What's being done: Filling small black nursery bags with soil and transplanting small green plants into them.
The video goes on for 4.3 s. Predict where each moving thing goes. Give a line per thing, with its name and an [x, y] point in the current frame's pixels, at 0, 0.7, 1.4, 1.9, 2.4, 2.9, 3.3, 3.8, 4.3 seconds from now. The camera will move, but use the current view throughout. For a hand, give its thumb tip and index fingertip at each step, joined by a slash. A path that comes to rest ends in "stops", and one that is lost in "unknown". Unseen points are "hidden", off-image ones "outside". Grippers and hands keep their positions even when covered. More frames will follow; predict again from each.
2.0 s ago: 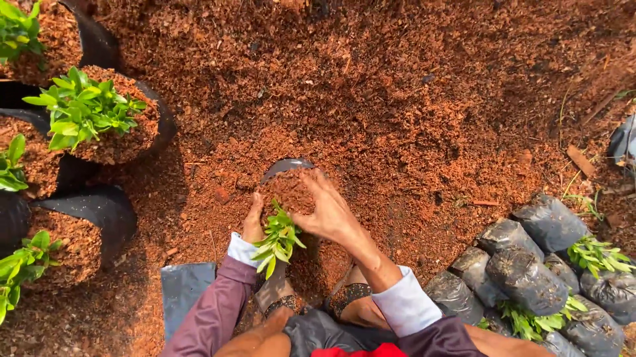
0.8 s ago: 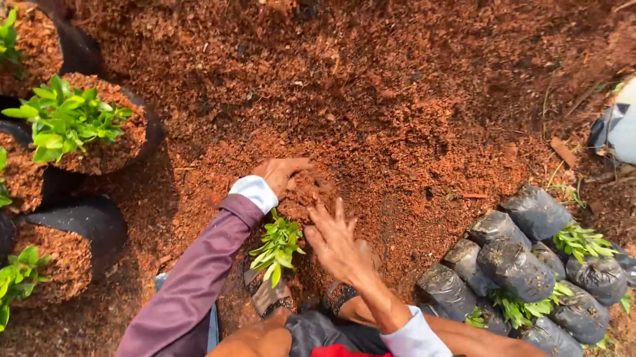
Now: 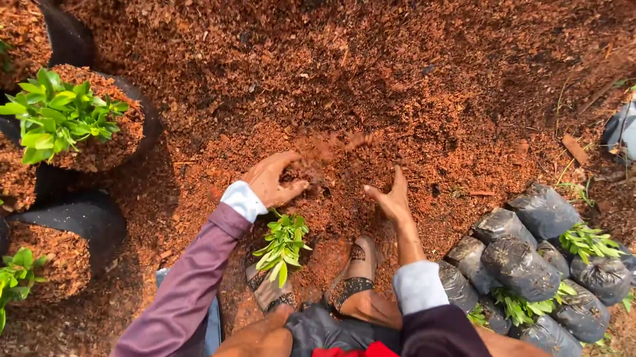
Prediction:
soil-filled black nursery bag with green seedling: [296, 203] [292, 203] [294, 192] [295, 191] [290, 201] [296, 192] [299, 194] [298, 189] [305, 204]
left hand: [298, 184]/[293, 157] [297, 178]/[294, 150] [285, 174]/[285, 150] [280, 170]/[283, 147] [276, 163]/[288, 155] [281, 168]/[289, 154] [263, 189]/[249, 171] [275, 178]/[257, 150] [291, 178]/[302, 158]
right hand: [361, 187]/[398, 170] [326, 229]/[329, 211] [365, 139]/[379, 119] [351, 158]/[355, 137] [310, 177]/[311, 180] [362, 201]/[346, 188] [332, 94]/[361, 46] [333, 172]/[336, 151] [325, 182]/[320, 178]

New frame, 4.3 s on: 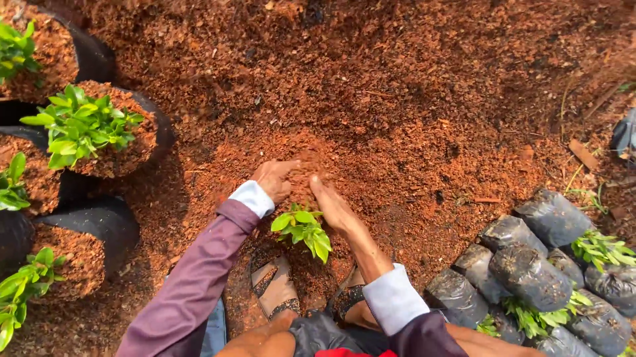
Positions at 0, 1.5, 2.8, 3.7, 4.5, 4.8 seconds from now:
soil-filled black nursery bag with green seedling: [301, 206] [287, 203] [275, 181] [268, 175] [261, 183] [260, 181]
left hand: [287, 182]/[297, 163] [290, 171]/[294, 159] [278, 150]/[279, 144] [269, 150]/[277, 142] [243, 168]/[225, 155] [251, 151]/[256, 142]
right hand: [317, 183]/[315, 181] [310, 192]/[304, 190] [295, 161]/[279, 187] [281, 147]/[280, 148] [285, 174]/[289, 161] [281, 175]/[285, 158]

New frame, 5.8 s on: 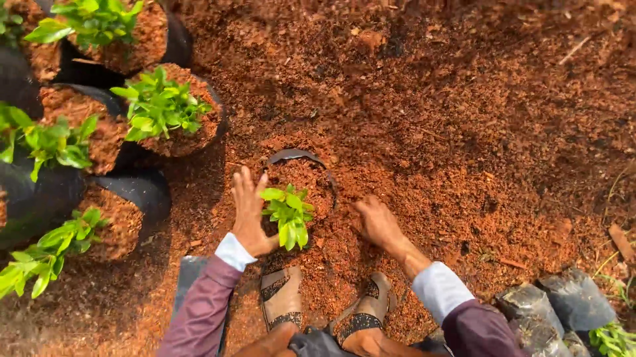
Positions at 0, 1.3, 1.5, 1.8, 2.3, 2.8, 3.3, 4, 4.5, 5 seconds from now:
soil-filled black nursery bag with green seedling: [296, 193] [294, 206] [297, 202] [294, 188] [298, 190] [306, 203] [317, 194] [311, 189] [304, 191] [286, 184]
left hand: [287, 223]/[260, 171] [267, 210]/[264, 174] [269, 186]/[259, 162] [248, 206]/[250, 197] [279, 181]/[263, 158] [306, 175]/[301, 150] [312, 173]/[319, 146] [297, 183]/[281, 169] [314, 208]/[278, 170] [288, 190]/[287, 169]
right hand: [355, 217]/[354, 200] [315, 207]/[351, 174] [347, 200]/[351, 192] [377, 194]/[402, 167] [337, 223]/[344, 208] [329, 218]/[322, 202] [343, 195]/[365, 185] [334, 188]/[350, 165] [347, 225]/[344, 214] [317, 193]/[310, 179]

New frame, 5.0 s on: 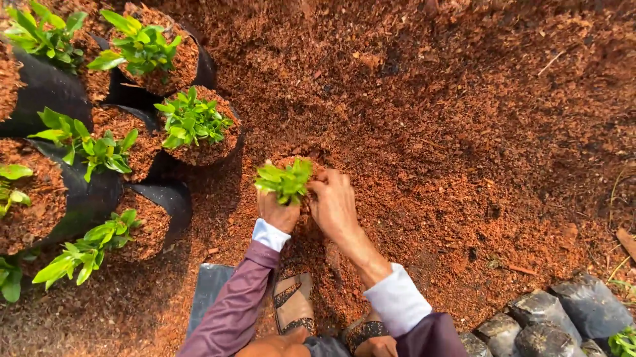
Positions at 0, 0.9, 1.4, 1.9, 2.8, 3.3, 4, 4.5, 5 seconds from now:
soil-filled black nursery bag with green seedling: [293, 188] [299, 185] [317, 205] [313, 209] [351, 245] [352, 235] [276, 59] [132, 77] [111, 95]
left hand: [295, 192]/[295, 173] [275, 173]/[276, 162] [280, 208]/[274, 215] [289, 222]/[279, 234] [315, 226]/[298, 223] [320, 233]/[306, 239] [188, 56]/[191, 75] [25, 112]/[46, 136] [10, 136]/outside
right hand: [322, 195]/[315, 182] [327, 184]/[348, 183] [359, 213]/[367, 224] [359, 228]/[359, 237] [387, 259]/[386, 260] [391, 251]/[388, 262] [302, 83]/[307, 104] [136, 35]/[156, 56] [168, 67]/[174, 64]

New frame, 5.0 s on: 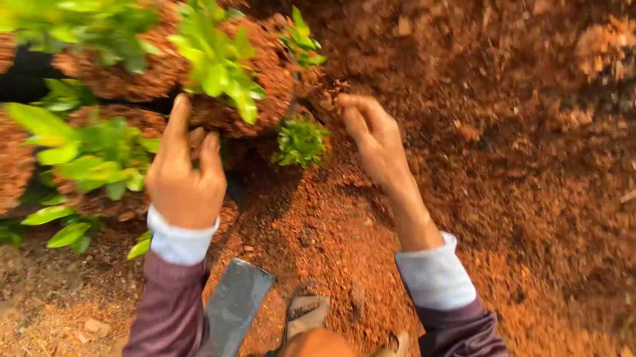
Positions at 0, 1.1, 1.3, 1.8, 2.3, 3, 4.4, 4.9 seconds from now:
left hand: [212, 141]/[187, 112] [366, 254]/[353, 228] [408, 271]/[406, 250] [367, 253]/[348, 225] [382, 265]/[382, 243] [223, 331]/[185, 312] unknown
right hand: [347, 119]/[342, 112] [364, 235]/[363, 222] [431, 258]/[426, 243] [398, 347]/[396, 325] [419, 325]/[422, 308] [400, 267]/[395, 254] [422, 315]/[418, 301] [426, 332]/[430, 308]

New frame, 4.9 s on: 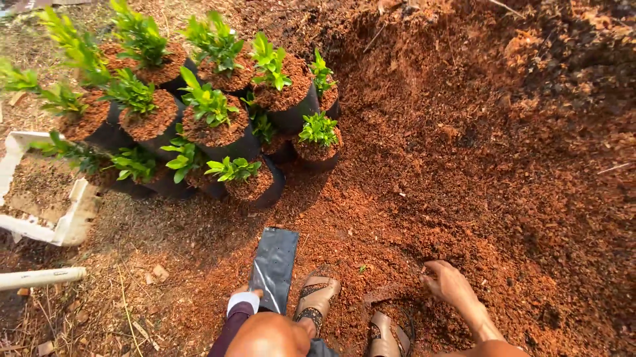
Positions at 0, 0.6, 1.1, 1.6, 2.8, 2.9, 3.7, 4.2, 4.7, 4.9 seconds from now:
empty black nursery bag: [273, 269] [350, 217] [390, 235] [484, 244] [381, 241] [373, 240] [389, 250] [393, 239] [391, 243] [387, 244]
flat folded black nursery bags: hidden [336, 226] [314, 227] [284, 253] stops
left hand: [263, 285]/[254, 277] [334, 232]/[328, 217] [303, 238]/[302, 236] [281, 232]/[270, 203] [394, 233]/[384, 226] [389, 235]/[385, 232] [398, 237]/[398, 237] [397, 226]/[390, 234] [398, 234]/[393, 234] [394, 237]/[389, 237]
right hand: [422, 275]/[428, 264] [354, 259]/[370, 248] [456, 255]/[450, 247] [525, 275]/[520, 256] unknown

